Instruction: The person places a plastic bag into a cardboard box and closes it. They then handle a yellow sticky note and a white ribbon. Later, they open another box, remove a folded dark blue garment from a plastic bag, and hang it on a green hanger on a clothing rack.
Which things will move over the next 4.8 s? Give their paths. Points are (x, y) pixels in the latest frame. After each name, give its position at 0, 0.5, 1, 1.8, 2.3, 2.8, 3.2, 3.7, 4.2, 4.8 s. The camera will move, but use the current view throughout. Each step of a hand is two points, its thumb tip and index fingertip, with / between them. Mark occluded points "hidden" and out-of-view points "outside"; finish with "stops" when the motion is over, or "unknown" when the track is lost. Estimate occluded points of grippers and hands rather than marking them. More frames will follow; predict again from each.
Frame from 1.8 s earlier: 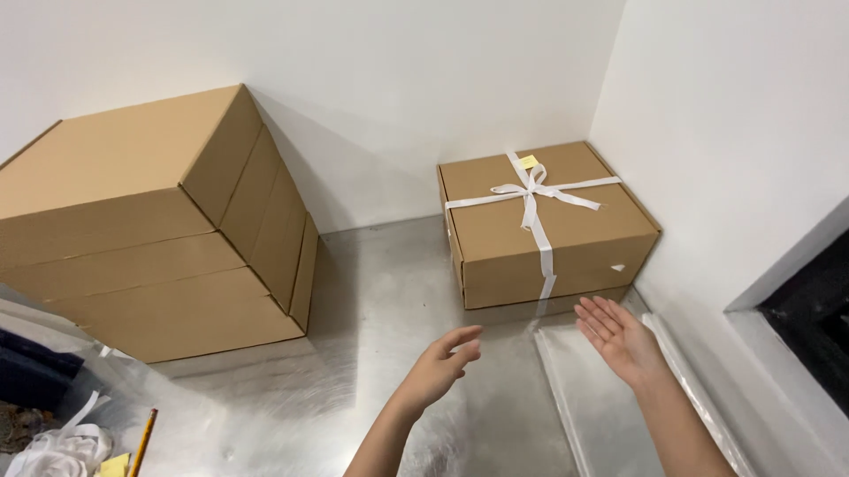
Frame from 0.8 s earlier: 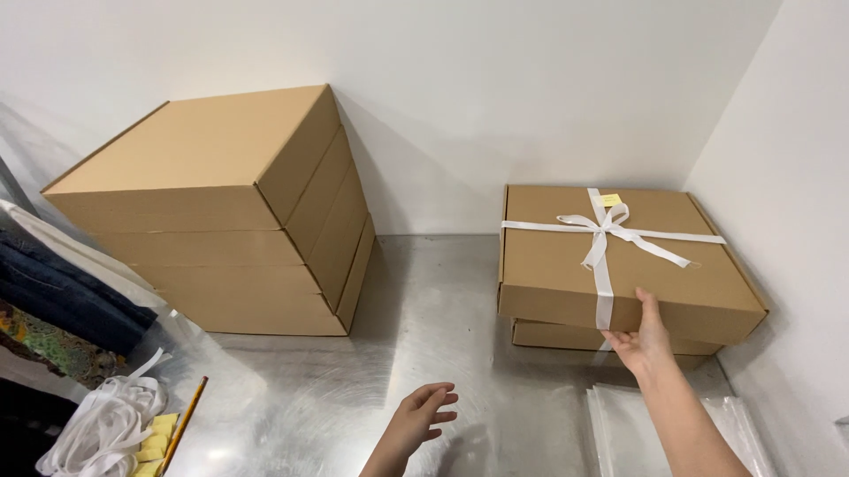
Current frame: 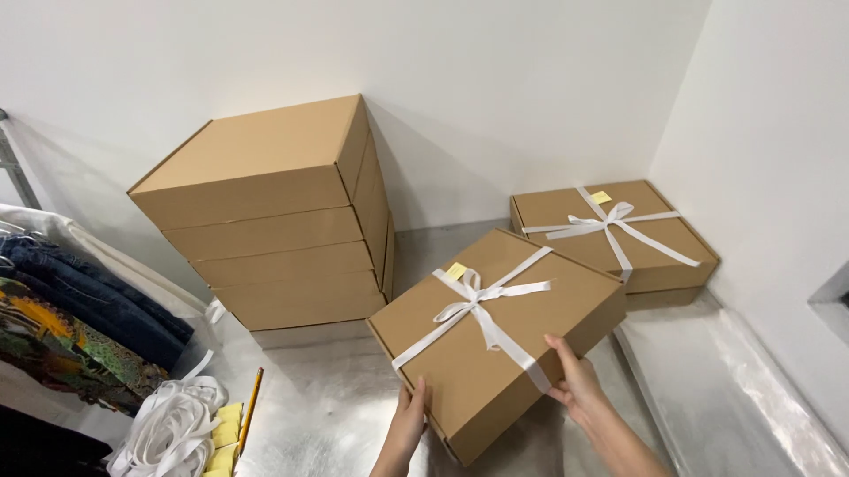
flat brown cardboard box: (497, 334) (466, 388) (464, 399) (468, 391) stops
yellow sticky note: (456, 270) (410, 330) (401, 337) (420, 313) (358, 296) (141, 351) (89, 363) (76, 341) (90, 318) (86, 324)
white ribbon: (475, 299) (441, 363) (438, 374) stops
left hand: (420, 376)/(415, 374) (363, 417)/(361, 403) (348, 428)/(357, 412) (342, 425)/(345, 406) (359, 433)/(348, 412) (264, 384)/(273, 383) (236, 390)/(232, 384) (223, 365)/(231, 358) (232, 362)/(242, 349) (229, 360)/(241, 353)
right hand: (548, 339)/(550, 343) (498, 441)/(516, 443) (511, 436)/outside (461, 322)/(463, 325) (445, 322)/(447, 325) (307, 376)/(307, 381) (275, 384)/(284, 383) (248, 378)/(246, 370) (262, 359)/(261, 364) (259, 363)/(263, 357)

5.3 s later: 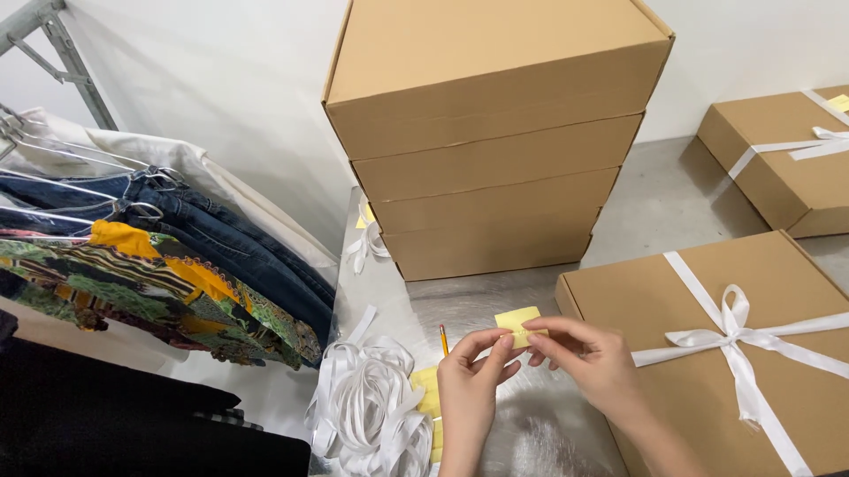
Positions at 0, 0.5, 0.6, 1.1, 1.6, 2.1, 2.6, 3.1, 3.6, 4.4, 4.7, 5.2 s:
yellow sticky note: (519, 326) (521, 328) (521, 329) (518, 333) (514, 329) (517, 338) (521, 347) (528, 365) (526, 359) stops
left hand: (507, 339)/(511, 339) (520, 345)/(514, 335) (519, 347)/(513, 336) (516, 346)/(516, 347) (513, 347)/(508, 334) (523, 362)/(516, 345) (529, 358)/(507, 324) (522, 350)/(523, 341) (517, 347)/(522, 350) (509, 340)/(514, 342) (511, 341)/(511, 337) (513, 345)/(513, 339)
right hand: (534, 341)/(526, 331) (528, 348)/(522, 332) (528, 348)/(522, 334) (530, 345)/(525, 341) (526, 348)/(524, 334) (529, 345)/(529, 349) (534, 339)/(532, 340) (536, 341)/(534, 342) (534, 341)/(532, 347) (539, 331)/(532, 351) (538, 332)/(535, 353) (529, 343)/(523, 334)

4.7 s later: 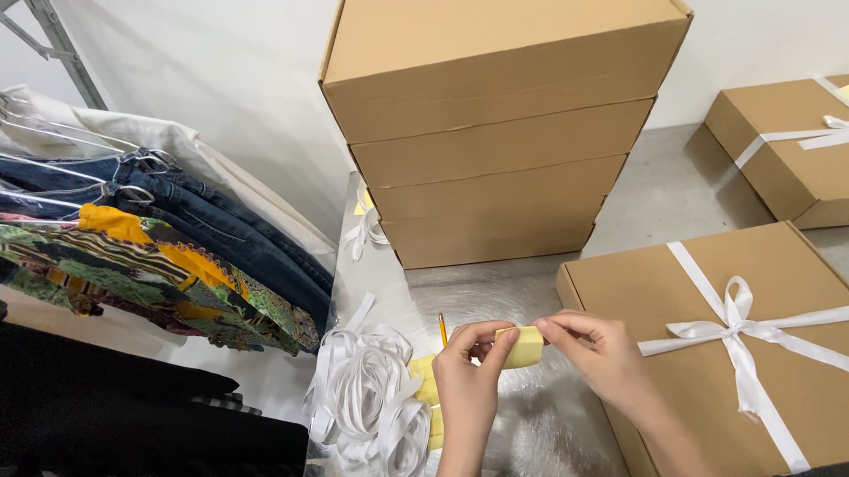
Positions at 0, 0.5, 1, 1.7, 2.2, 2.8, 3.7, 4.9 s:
yellow sticky note: (523, 346) (521, 351) (524, 351) (517, 338) (512, 323) (514, 331) (518, 324) (510, 322)
left hand: (512, 333)/(512, 329) (515, 337)/(515, 331) (516, 338)/(517, 342) (507, 334)/(505, 324) (495, 336)/(497, 322) (497, 339)/(477, 311) (514, 339)/(501, 322) (502, 338)/(490, 323)
right hand: (540, 324)/(536, 345) (530, 335)/(524, 325) (527, 335)/(522, 348) (535, 334)/(537, 345) (541, 350)/(530, 336) (539, 351)/(530, 335) (526, 337)/(521, 339) (518, 336)/(530, 336)

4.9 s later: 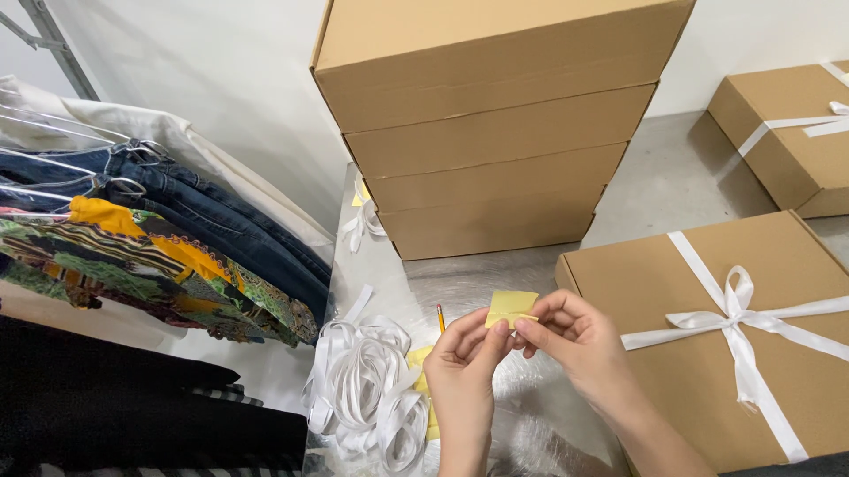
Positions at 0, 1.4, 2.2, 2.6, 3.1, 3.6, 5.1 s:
yellow sticky note: (511, 310) (456, 458) (441, 440) (442, 439) (443, 428) stops
left hand: (502, 326)/(491, 312) outside/(442, 468) outside/(438, 456) outside/(444, 458) outside/(461, 468) (591, 408)/(597, 390) (638, 421)/(595, 387)
right hand: (519, 324)/(531, 324) (462, 458)/(471, 464) (446, 447)/(459, 457) (447, 434)/(464, 454) (471, 420)/(472, 442) (716, 340)/(696, 338) outside

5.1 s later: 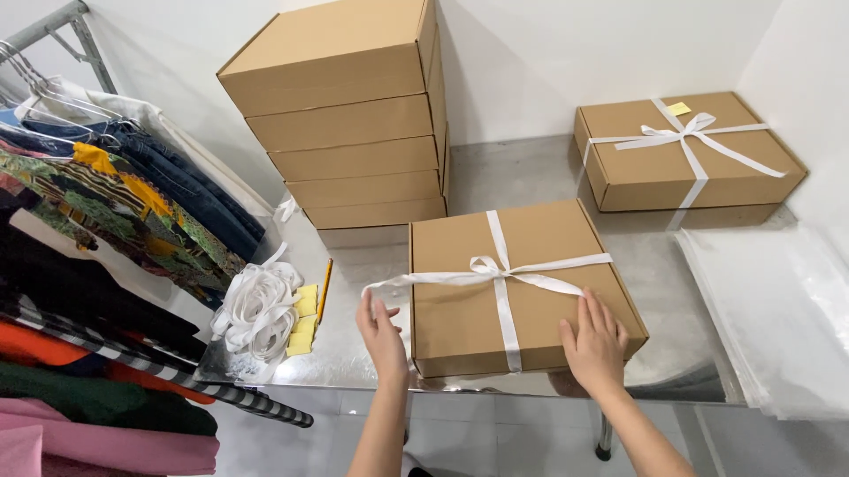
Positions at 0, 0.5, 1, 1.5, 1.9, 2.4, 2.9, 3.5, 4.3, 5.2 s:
flat brown cardboard box: (517, 289) (517, 289) (517, 289) (517, 289) (517, 289) (517, 289) (517, 289) (517, 289) (508, 282) (560, 316)
white ribbon: (500, 272) (513, 266) (502, 267) (553, 277) (568, 276) (532, 262) (531, 265) (513, 253) (492, 264) (542, 308)
left hand: (376, 304)/(368, 290) (462, 326)/(454, 304) (482, 336)/(470, 307) (491, 346)/(479, 310) (493, 349)/(480, 312) (491, 343)/(478, 311) (539, 262)/(529, 248) (495, 231)/(506, 230) (443, 305)/(426, 280) (563, 448)/(563, 426)
right hand: (563, 321)/(581, 295) (635, 297)/(651, 261) (496, 318)/(503, 319) (649, 279)/(644, 275) (767, 261)/(754, 257) (603, 273)/(613, 258) (576, 279)/(597, 263) (574, 286)/(595, 270) (588, 291)/(611, 266) (648, 340)/(662, 328)

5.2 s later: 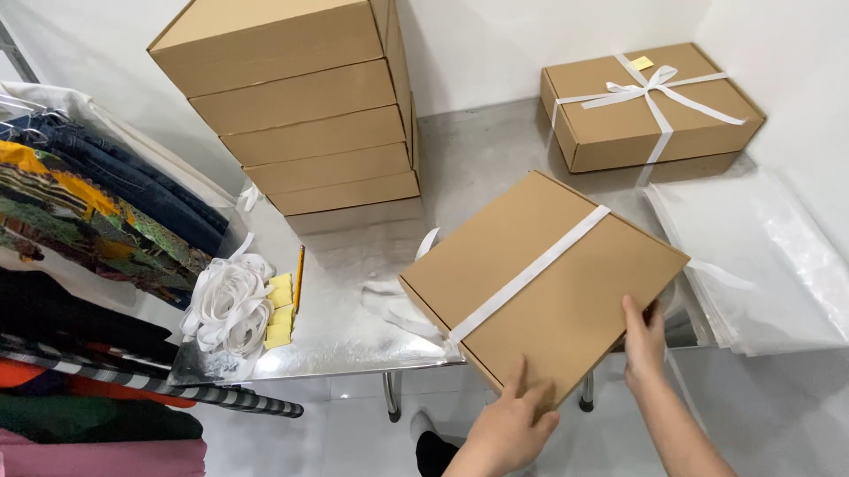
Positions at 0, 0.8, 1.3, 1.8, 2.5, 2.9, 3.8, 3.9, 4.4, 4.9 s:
flat brown cardboard box: (541, 285) (550, 285) (604, 336) (673, 367) (570, 244) (539, 241) (391, 401) stops
white ribbon: (524, 278) (529, 270) (500, 285) (451, 347) (379, 365) (374, 381) outside outside outside outside
left hand: (554, 415)/(553, 393) (506, 305)/(502, 285) (511, 282)/(502, 272) (436, 259)/(439, 255) (340, 343)/(359, 332) (331, 351)/(359, 335) outside outside outside outside
right hand: (629, 300)/(640, 287) (604, 298)/(650, 305) (704, 325)/(706, 299) (777, 336)/(742, 292) (608, 265)/(651, 276) (576, 290)/(599, 295) outside outside outside outside

